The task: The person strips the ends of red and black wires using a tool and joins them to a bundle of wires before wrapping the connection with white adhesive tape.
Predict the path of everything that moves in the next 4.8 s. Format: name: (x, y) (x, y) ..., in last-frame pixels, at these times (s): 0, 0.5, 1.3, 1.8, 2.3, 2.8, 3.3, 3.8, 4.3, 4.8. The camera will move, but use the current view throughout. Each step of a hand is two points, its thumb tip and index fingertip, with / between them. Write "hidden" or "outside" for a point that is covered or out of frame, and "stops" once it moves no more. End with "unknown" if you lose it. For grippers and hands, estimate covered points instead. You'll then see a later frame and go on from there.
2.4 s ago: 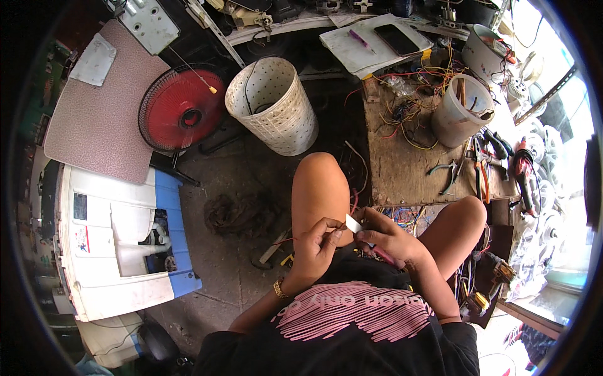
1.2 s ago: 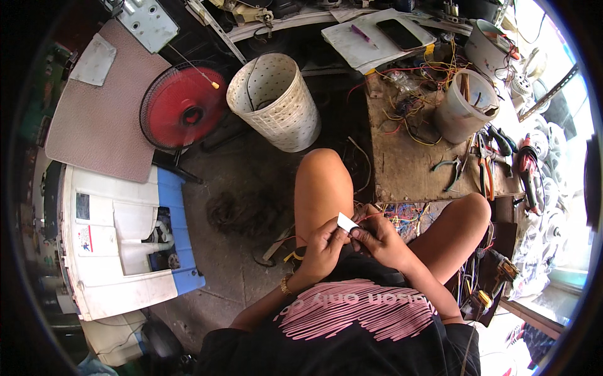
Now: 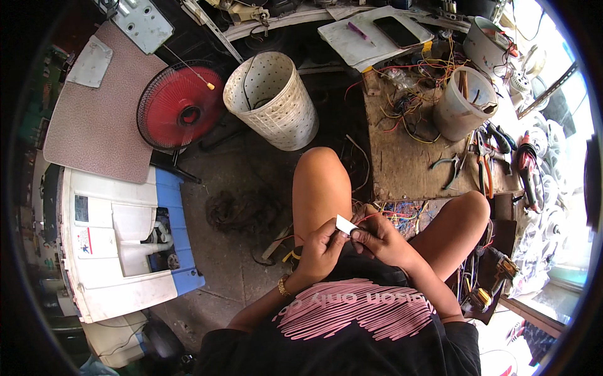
knife with reddish handle: (366, 240) (367, 239) (407, 202) (414, 217) (386, 214) (391, 211) (393, 209) (396, 202) (391, 194) (366, 231)
red wire: (356, 225) (352, 228) (347, 238) (344, 215) (351, 215) (355, 206) stops
left hand: (345, 231)/(350, 230) (346, 234)/(349, 235) (340, 241)/(343, 251) (334, 225)/(339, 235) (348, 219)/(352, 227) (345, 216)/(352, 227) (354, 216)/(356, 216) (356, 216)/(356, 215) (348, 217)/(351, 220) (345, 216)/(348, 222)
right hand: (353, 234)/(354, 226) (356, 229)/(355, 226) (398, 189)/(397, 191) (396, 209)/(406, 185) (362, 206)/(368, 204) (372, 203)/(372, 192) (365, 202)/(369, 200) (370, 202)/(377, 195) (369, 188)/(369, 185) (358, 220)/(357, 215)

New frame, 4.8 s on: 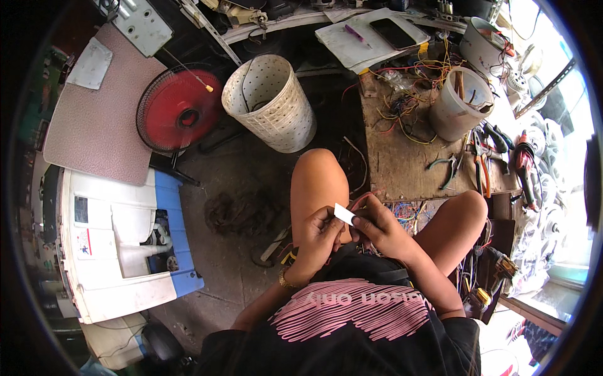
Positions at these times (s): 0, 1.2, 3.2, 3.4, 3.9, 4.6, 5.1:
knife with reddish handle: (364, 230) (363, 232) (366, 242) (365, 241) (370, 238) (370, 229) (417, 190)
red wire: (353, 208) (356, 211) (352, 222) (353, 221) (352, 228) (355, 216) (352, 241)
left hand: (342, 216)/(345, 222) (344, 223)/(348, 224) (341, 231)/(347, 235) (342, 234)/(348, 238) (343, 237)/(347, 242) (348, 224)/(349, 227) (345, 242)/(345, 250)
right hand: (355, 219)/(354, 214) (355, 226)/(355, 214) (353, 235)/(353, 231) (354, 233)/(353, 233) (357, 228)/(355, 228) (358, 218)/(356, 215) (408, 174)/(402, 175)

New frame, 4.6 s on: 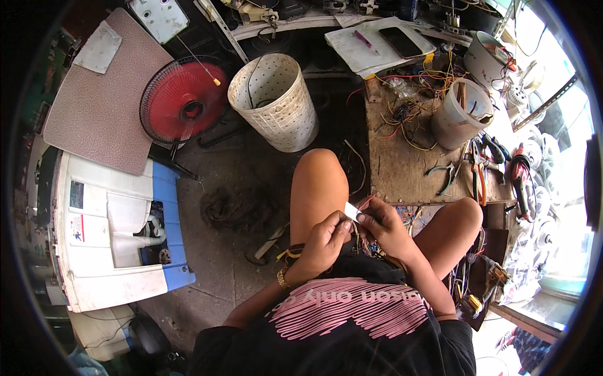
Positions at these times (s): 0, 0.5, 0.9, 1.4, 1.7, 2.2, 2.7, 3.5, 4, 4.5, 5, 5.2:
knife with reddish handle: (370, 228) (417, 193) (370, 234) (368, 230) (369, 230) (376, 230) (370, 234) (423, 186) (409, 172) stops
red wire: (356, 215) (352, 240) (346, 225) (348, 223) (350, 226) (349, 229) (348, 230) (343, 241) (339, 219) (331, 220) (338, 220) (336, 215)
left hand: (349, 222)/(350, 226) (344, 240)/(344, 248) (342, 230)/(344, 240) (343, 231)/(345, 238) (345, 233)/(346, 240) (343, 235)/(344, 245) (343, 233)/(347, 243) (336, 238)/(338, 249) (332, 224)/(335, 237) (328, 216)/(340, 214) (338, 221)/(337, 225) (334, 217)/(336, 219)
right hand: (359, 217)/(357, 214) (409, 177)/(403, 178) (358, 222)/(355, 215) (355, 219)/(358, 216) (356, 219)/(359, 215) (363, 219)/(361, 216) (357, 224)/(357, 219) (411, 175)/(410, 169) (408, 156)/(416, 140) (357, 205)/(361, 202) (405, 166)/(399, 178) (365, 213)/(368, 208)

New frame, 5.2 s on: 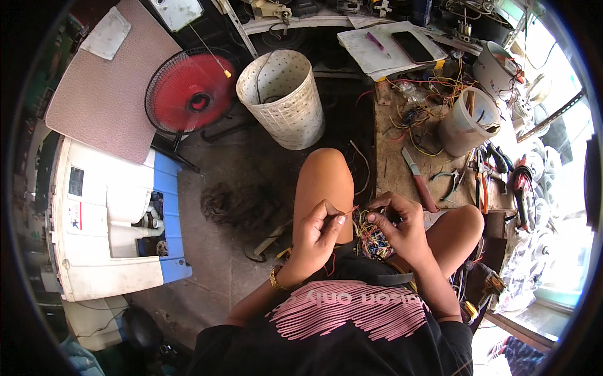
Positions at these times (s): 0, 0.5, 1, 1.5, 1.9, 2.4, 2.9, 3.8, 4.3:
red wire: (343, 215) (355, 221) (351, 220) (352, 219) (350, 215) (348, 214) (346, 214) (345, 211) (347, 207)
left hand: (341, 217)/(343, 219) (351, 223)/(346, 228) (347, 218)/(346, 220) (346, 219)/(345, 216) (346, 217)/(343, 211) (345, 217)/(340, 216) (344, 215)/(340, 215) (337, 208)/(341, 206) (337, 206)/(339, 205)
right hand: (372, 215)/(375, 210) (373, 200)/(371, 205) (371, 221)/(372, 219) (360, 219)/(357, 222) (354, 214)/(354, 219) (354, 215)/(354, 212) (353, 214)/(354, 212) (352, 208)/(354, 202) (360, 198)/(356, 205)

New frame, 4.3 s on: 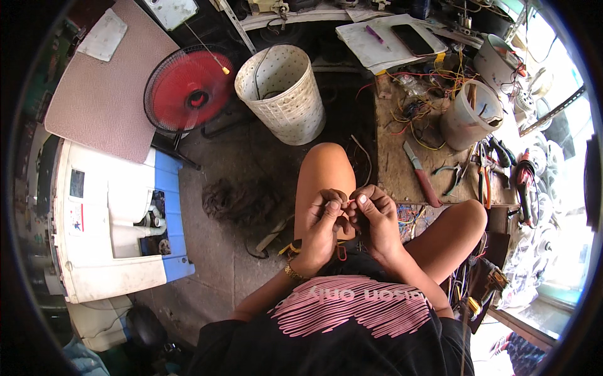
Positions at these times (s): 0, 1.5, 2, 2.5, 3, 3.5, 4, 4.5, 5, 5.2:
red wire: (347, 203) (348, 200) (349, 209) (350, 207) (351, 203) (359, 200) (356, 196) (352, 193) (352, 186) (360, 188)
left hand: (336, 203)/(339, 201) (338, 204)/(334, 198) (350, 211)/(348, 213) (349, 210)/(346, 220) (349, 208)/(344, 215) (350, 221)/(345, 229) (353, 199)/(345, 188) (345, 195)/(344, 195) (349, 198)/(346, 196) (356, 206)/(354, 206)
right hand: (360, 194)/(357, 201) (361, 201)/(358, 203) (355, 211)/(355, 208) (355, 207)/(355, 205) (350, 205)/(352, 199) (367, 169)/(367, 180) (369, 178)/(367, 188) (363, 189)/(357, 185) (352, 190)/(353, 190) (377, 171)/(373, 175)

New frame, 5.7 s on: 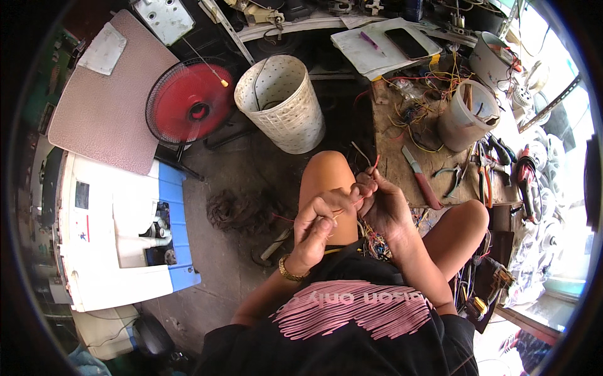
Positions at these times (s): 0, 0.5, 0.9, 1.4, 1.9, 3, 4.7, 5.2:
red wire: (339, 209) (304, 227) (307, 205) (320, 208) (326, 205) (365, 208) (339, 124) (333, 205)
left hand: (336, 212)/(339, 218) (255, 225)/(261, 237) (259, 179)/(264, 193) (275, 188)/(280, 189) (326, 199)/(301, 187) (350, 225)/(347, 225) (245, 151)/(244, 164) (260, 150)/(262, 164)
right hand: (380, 168)/(376, 172) (444, 155)/(446, 162) (362, 227)/(363, 215) (333, 209)/(331, 209) (334, 207)/(335, 209) (387, 176)/(383, 192) (394, 232)/(383, 201) (337, 207)/(328, 208)

